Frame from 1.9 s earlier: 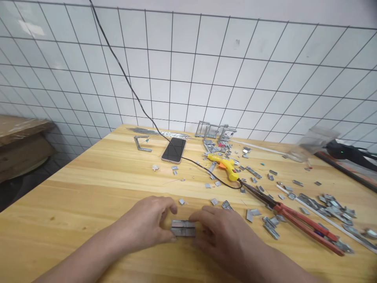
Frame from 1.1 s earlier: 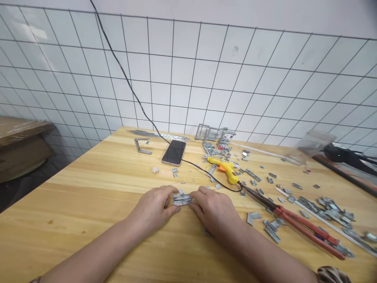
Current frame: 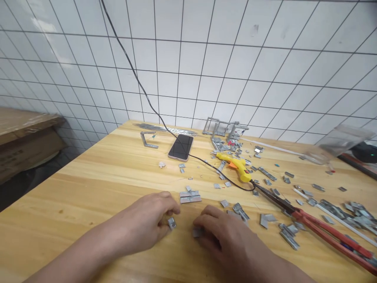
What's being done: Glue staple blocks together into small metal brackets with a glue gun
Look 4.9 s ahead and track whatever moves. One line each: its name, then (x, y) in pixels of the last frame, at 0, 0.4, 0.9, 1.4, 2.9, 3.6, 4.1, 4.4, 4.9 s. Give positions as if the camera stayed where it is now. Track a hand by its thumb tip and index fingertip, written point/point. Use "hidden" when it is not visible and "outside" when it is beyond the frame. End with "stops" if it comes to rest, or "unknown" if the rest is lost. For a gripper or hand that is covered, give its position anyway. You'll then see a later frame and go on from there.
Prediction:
small square staple piece: (172, 223) (179, 218) (193, 225) (197, 227) (185, 215) (184, 214) (181, 219) (181, 226) (183, 233)
short gray staple block: hidden hidden hidden hidden (204, 235) (204, 235) (204, 235) (203, 234) (202, 246)
left hand: (161, 224)/(178, 222) (173, 222)/(178, 223) (183, 228)/(190, 233) (188, 225)/(199, 234) (180, 220)/(186, 222) (179, 220)/(186, 221) (178, 222)/(185, 225) (172, 228)/(181, 232) (181, 236)/(187, 239)
right hand: (206, 235)/(196, 238) (196, 238)/(192, 241) (198, 229)/(195, 237) (205, 230)/(197, 234) (197, 161)/(197, 159) (200, 156)/(201, 153) (217, 230)/(211, 232) (207, 240)/(209, 244) (208, 245)/(214, 255)

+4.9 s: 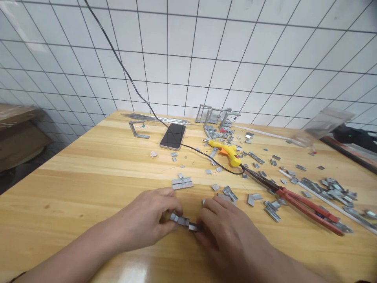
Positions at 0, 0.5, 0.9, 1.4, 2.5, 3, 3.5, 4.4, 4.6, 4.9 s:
short gray staple block: (193, 227) (195, 219) (191, 218) (191, 221) (191, 219) (192, 220) (195, 218) stops
yellow hot glue gun: (227, 150) (227, 150) (227, 150) (227, 150) (227, 150) (227, 150) (227, 150) (256, 131) (257, 141) (263, 151)
left hand: (172, 220)/(178, 223) (176, 217)/(182, 221) (175, 216)/(176, 222) (170, 218)/(172, 225) (173, 219)/(175, 226) (173, 218)/(172, 225) (168, 223)/(176, 224) (165, 220)/(173, 225) (163, 219)/(175, 224) (162, 217)/(169, 223)
right hand: (199, 226)/(204, 234) (200, 217)/(205, 224) (193, 217)/(196, 224) (191, 219)/(193, 227) (195, 219)/(196, 222) (193, 218)/(194, 221) (239, 159)/(237, 157) (258, 141)/(251, 140) (264, 152)/(259, 156) (273, 177)/(257, 172)

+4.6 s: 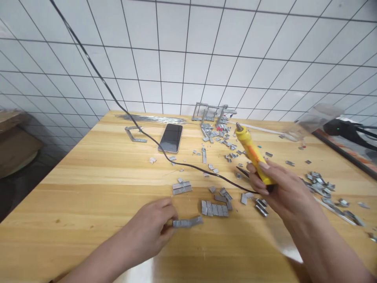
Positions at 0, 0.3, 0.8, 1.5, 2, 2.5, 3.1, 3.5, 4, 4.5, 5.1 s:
small square staple piece: (177, 224) (174, 222) (176, 219) (171, 202) (171, 206) (170, 200) (170, 201) (166, 195) (168, 196) (167, 195) (168, 200)
yellow hot glue gun: (251, 151) (256, 166) (236, 194) (221, 193) (211, 199) (213, 194) (210, 195) (212, 192) stops
left hand: (168, 224)/(178, 228) (166, 223)/(173, 227) (172, 222)/(175, 225) (170, 210)/(169, 202) (176, 214)/(172, 204) (167, 207)/(167, 195) (170, 206)/(168, 196) (163, 203)/(162, 191) (165, 201)/(164, 191) (163, 200)/(163, 191) (169, 209)/(168, 196)
right hand: (257, 162)/(252, 165) (263, 192)/(250, 184) (247, 214)/(234, 205) (229, 210)/(227, 222) (218, 213)/(214, 218) (220, 208)/(214, 214) (216, 210)/(213, 219) (216, 205)/(218, 218) (215, 205)/(218, 219) (215, 206)/(208, 214) (215, 206)/(206, 213)

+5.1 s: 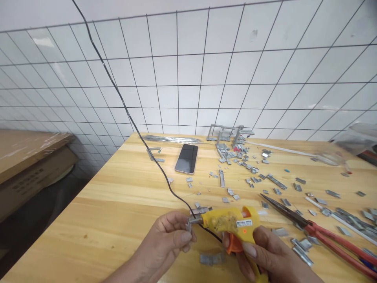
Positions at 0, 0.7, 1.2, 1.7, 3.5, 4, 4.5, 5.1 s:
small square staple piece: (189, 226) (191, 225) (192, 227) (190, 222) (189, 223) (189, 223) (188, 221) (196, 235)
yellow hot glue gun: (234, 222) (235, 225) hidden hidden hidden hidden (246, 216) (219, 202)
left hand: (191, 237)/(189, 221) (196, 233)/(190, 225) (198, 235)/(191, 226) (195, 231)/(188, 222) (194, 234)/(186, 222) (194, 233)/(186, 222) (188, 226)/(185, 217) (198, 242)/(195, 231)

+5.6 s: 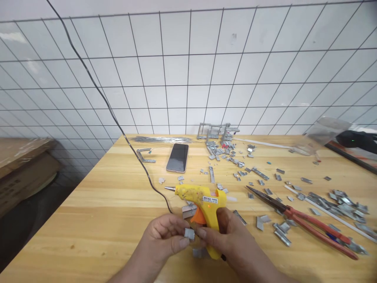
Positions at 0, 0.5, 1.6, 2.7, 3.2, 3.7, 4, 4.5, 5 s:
small square staple piece: (189, 233) (189, 233) (190, 236) (180, 219) (181, 221) (182, 222) (187, 229) (183, 235) (184, 237)
yellow hot glue gun: (204, 200) (207, 197) (244, 170) (228, 211) (225, 214) (226, 213) (236, 212) (228, 224) (221, 231)
left hand: (189, 241)/(188, 230) (189, 240)/(187, 229) (189, 243)/(187, 233) (180, 226)/(177, 216) (183, 228)/(178, 220) (187, 231)/(179, 221) (187, 232)/(186, 229) (177, 241)/(187, 236) (177, 239)/(180, 244)
right hand: (193, 227)/(202, 223) (196, 219)/(205, 220) (236, 181)/(241, 181) (228, 219)/(215, 215) (224, 223)/(213, 217) (224, 223)/(215, 217) (235, 228)/(224, 212) (232, 242)/(219, 232) (231, 246)/(218, 234)

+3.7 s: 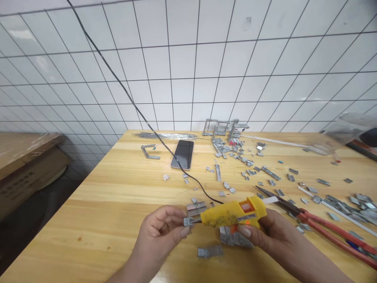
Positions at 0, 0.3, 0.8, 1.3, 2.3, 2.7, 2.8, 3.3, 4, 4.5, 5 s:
small square staple piece: (188, 222) (192, 228) (188, 234) (189, 235) (190, 241) (202, 250) (203, 248) (191, 241) stops
short gray staple block: (203, 252) (203, 252) (203, 252) (203, 252) (203, 252) (209, 251) (209, 248) (200, 239) (196, 240) stops
yellow hot glue gun: (235, 215) (246, 214) (237, 225) (228, 232) (239, 232) (246, 222) (247, 222) (245, 221) (231, 236) stops
left hand: (193, 231)/(185, 220) (193, 232)/(191, 228) (181, 239)/(192, 235) (182, 237)/(185, 243) (182, 246)/(190, 242) (197, 250)/(207, 251) (198, 247)/(208, 248) (194, 237)/(199, 243) (187, 241)/(191, 247) stops
right hand: (234, 226)/(223, 218) (245, 230)/(232, 213) (240, 245)/(227, 233) (239, 249)/(225, 235) (242, 243)/(234, 238) (247, 242)/(234, 227) (247, 243)/(233, 225) (246, 243)/(231, 225) (238, 247)/(229, 245) (237, 248)/(229, 249) (234, 248)/(225, 245)

